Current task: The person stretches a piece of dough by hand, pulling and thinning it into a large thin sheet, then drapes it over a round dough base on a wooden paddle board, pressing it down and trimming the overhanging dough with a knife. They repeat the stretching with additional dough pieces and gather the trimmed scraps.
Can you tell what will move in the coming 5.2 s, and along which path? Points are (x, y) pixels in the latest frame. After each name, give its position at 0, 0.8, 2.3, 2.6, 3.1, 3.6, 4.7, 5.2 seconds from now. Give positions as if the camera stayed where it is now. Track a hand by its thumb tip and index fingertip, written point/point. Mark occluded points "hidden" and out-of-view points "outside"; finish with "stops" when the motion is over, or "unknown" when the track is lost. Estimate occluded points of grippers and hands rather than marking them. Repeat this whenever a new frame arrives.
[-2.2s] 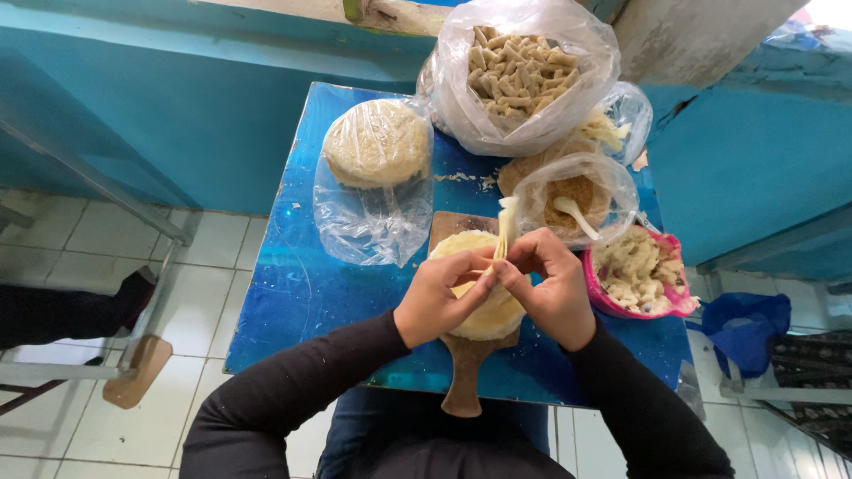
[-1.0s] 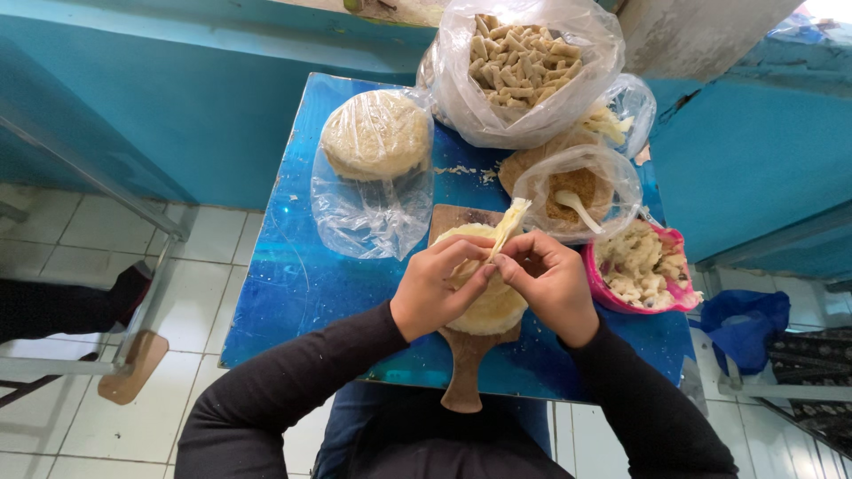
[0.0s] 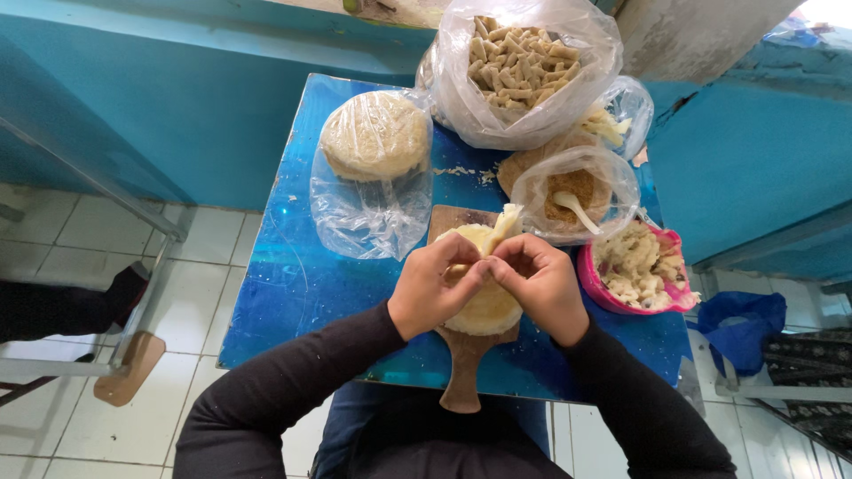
small stack of thin round dough wrappers: (499, 234) (495, 238) (474, 217) (459, 202) (420, 175) (401, 154) (402, 166) (449, 185)
thin round dough wrapper: hidden hidden hidden hidden (530, 202) (529, 226) (475, 277) (468, 289)
left hand: (486, 267)/(472, 259) (475, 260)/(467, 255) (455, 226)/(471, 215) (415, 200)/(442, 196) (361, 162)/(388, 145) (345, 140)/(380, 122) (374, 156)/(393, 143) (396, 186)/(451, 178)
right hand: (492, 264)/(494, 258) (493, 265)/(493, 259) (465, 238)/(474, 224) (491, 214)/(481, 205) (579, 193)/(555, 184) (554, 194)/(525, 193) (501, 261)/(496, 221) (439, 244)/(450, 215)

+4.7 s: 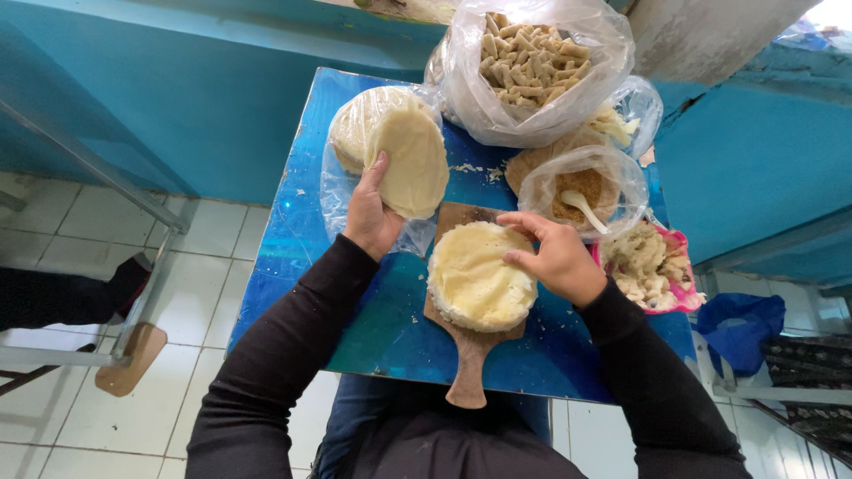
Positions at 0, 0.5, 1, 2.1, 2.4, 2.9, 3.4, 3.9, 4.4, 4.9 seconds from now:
small stack of thin round dough wrappers: (409, 162) (456, 182) (455, 192) (417, 179) (425, 181) (428, 185) (431, 184) (432, 184) (442, 177) (455, 192)
thin round dough wrapper: hidden hidden hidden (529, 205) (478, 272) (481, 273) (477, 273) (477, 273) (477, 283) (477, 283)
left hand: (381, 152)/(400, 138) (403, 181)/(458, 175) (421, 191)/(469, 184) (379, 169)/(401, 153) (385, 172)/(405, 155) (388, 173)/(409, 156) (393, 172)/(413, 156) (395, 172)/(416, 155) (408, 174)/(438, 158) (446, 221)/(454, 173)
right hand: (505, 259)/(501, 219) (445, 240)/(457, 212) (450, 240)/(473, 174) (567, 192)/(535, 187) (489, 261)/(473, 248) (498, 250)/(494, 220) (502, 312)/(503, 302) (504, 316)/(508, 310) (466, 266)/(469, 258) (458, 237)/(459, 229)

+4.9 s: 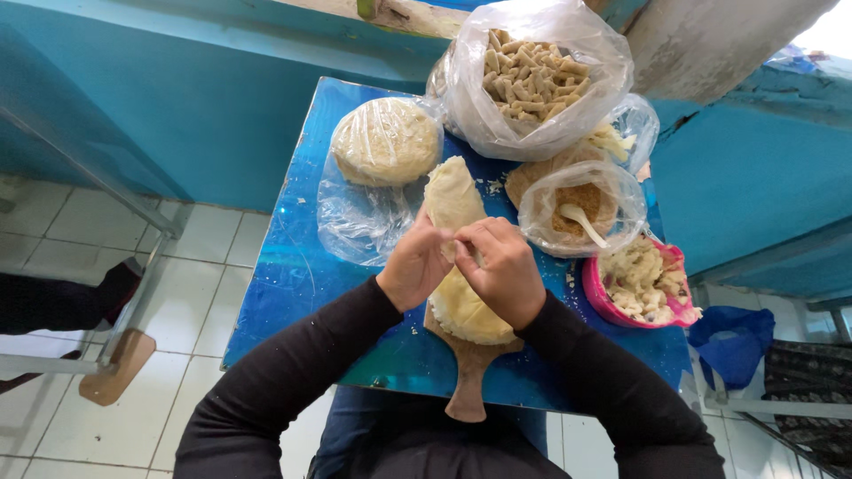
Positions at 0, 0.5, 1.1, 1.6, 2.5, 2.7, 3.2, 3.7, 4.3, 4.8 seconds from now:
small stack of thin round dough wrappers: (454, 202) (452, 204) (453, 207) (457, 215) (465, 224) (468, 234) (447, 206) (409, 196) (414, 194) (416, 192)
thin round dough wrapper: hidden hidden hidden hidden hidden (499, 241) (552, 198) (538, 286) (487, 285) (486, 281)
left hand: (444, 231)/(453, 183) (446, 259)/(440, 177) (447, 232)/(445, 180) (457, 228)/(459, 185) (463, 237)/(474, 209) (464, 236)/(477, 216) (406, 186)/(424, 170) (372, 171)/(383, 158) stops
right hand: (457, 247)/(458, 239) (456, 254)/(456, 244) (457, 242)/(464, 217) (473, 226)/(467, 188) (485, 223)/(478, 202) (503, 204)/(500, 197) (598, 158)/(592, 167) (495, 252)/(502, 249) (482, 255)/(484, 253) (491, 234)/(495, 218)

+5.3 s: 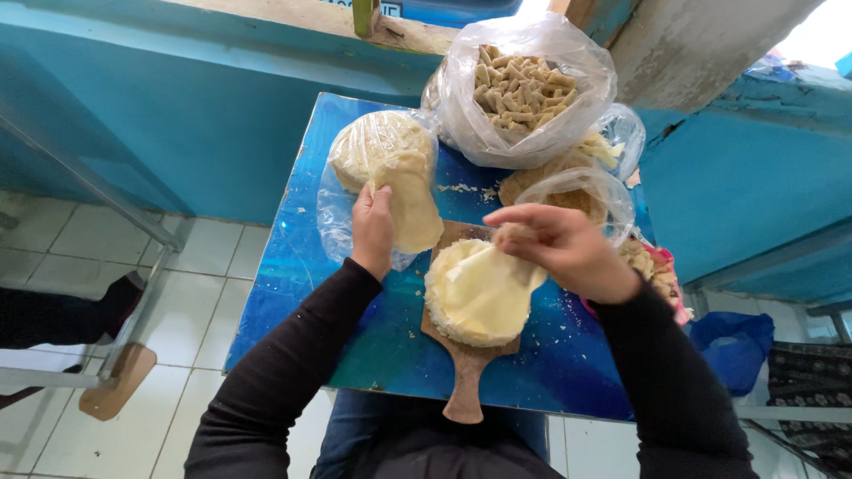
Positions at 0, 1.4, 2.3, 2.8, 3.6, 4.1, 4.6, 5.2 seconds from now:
small stack of thin round dough wrappers: (409, 209) (385, 204) (413, 182) (485, 222) (431, 213) (447, 218) (461, 215) (458, 219)
thin round dough wrapper: (489, 283) (474, 290) stops
left hand: (387, 179)/(396, 166) (459, 244)/(443, 223) (424, 203)/(412, 189) (477, 256)/(467, 231) (423, 221)/(440, 211) (440, 239)/(451, 210) (455, 245)/(463, 214) (467, 257)/(468, 223)
right hand: (509, 248)/(493, 227) (505, 307)/(500, 295) (469, 234)/(463, 225) (487, 228)/(479, 222) (467, 264)/(465, 255) (467, 262)/(470, 238) (480, 253)/(481, 224) (484, 255)/(482, 245)

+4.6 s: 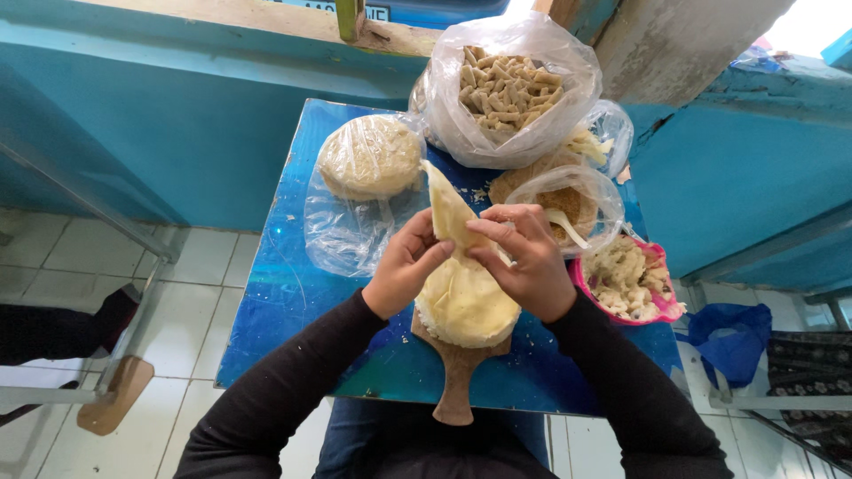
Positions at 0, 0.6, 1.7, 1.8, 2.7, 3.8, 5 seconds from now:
small stack of thin round dough wrappers: (453, 217) (451, 221) (456, 237) (464, 243) (449, 222) (395, 237) (373, 230)
thin round dough wrapper: hidden hidden hidden hidden (510, 216) (547, 257) (524, 293)
left hand: (448, 247)/(455, 216) (461, 258)/(461, 224) (461, 254)/(459, 231) (465, 261)/(464, 240) (429, 220)/(435, 200) (404, 213)/(403, 187) (446, 271)/(453, 261)
right hand: (473, 254)/(472, 225) (477, 256)/(475, 246) (494, 238)/(490, 232) (498, 229)/(491, 222) (537, 203)/(508, 194) (547, 218)/(527, 215) (502, 279)/(491, 265)

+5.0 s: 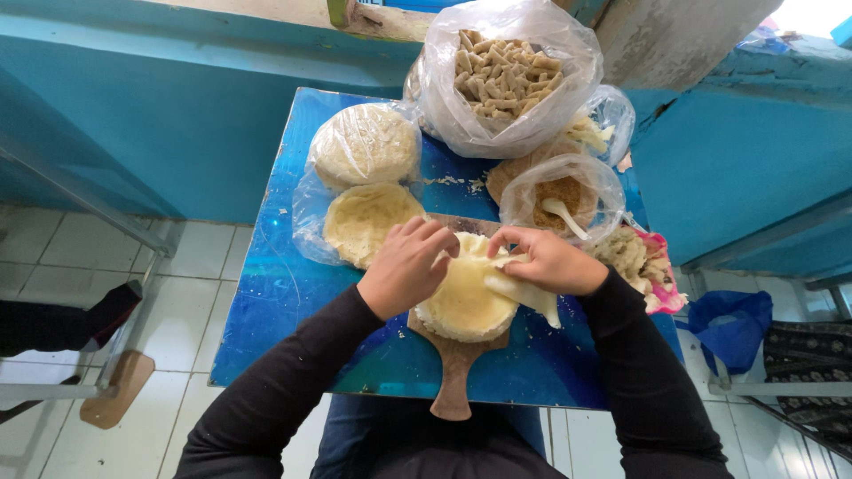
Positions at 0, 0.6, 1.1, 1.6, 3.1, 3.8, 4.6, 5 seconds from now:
small stack of thin round dough wrappers: (371, 224) (371, 224) (371, 224) (371, 224) (386, 228) (470, 223) (477, 239) (474, 240)
thin round dough wrapper: (523, 283) (521, 280) (521, 280) (531, 248) (461, 282) (468, 299) stops
left hand: (444, 262)/(451, 252) (468, 266)/(480, 254) (472, 268)/(464, 257) (459, 231)/(458, 219) (361, 208)/(348, 202) (425, 208)/(447, 202) (469, 252)/(464, 212) (461, 242)/(470, 211)
right hand: (501, 271)/(489, 256) (505, 262)/(490, 254) (504, 260)/(489, 253) (531, 216)/(516, 225) (438, 309)/(431, 254) (460, 273)/(467, 253) (496, 250)/(504, 228) (519, 224)/(516, 219)

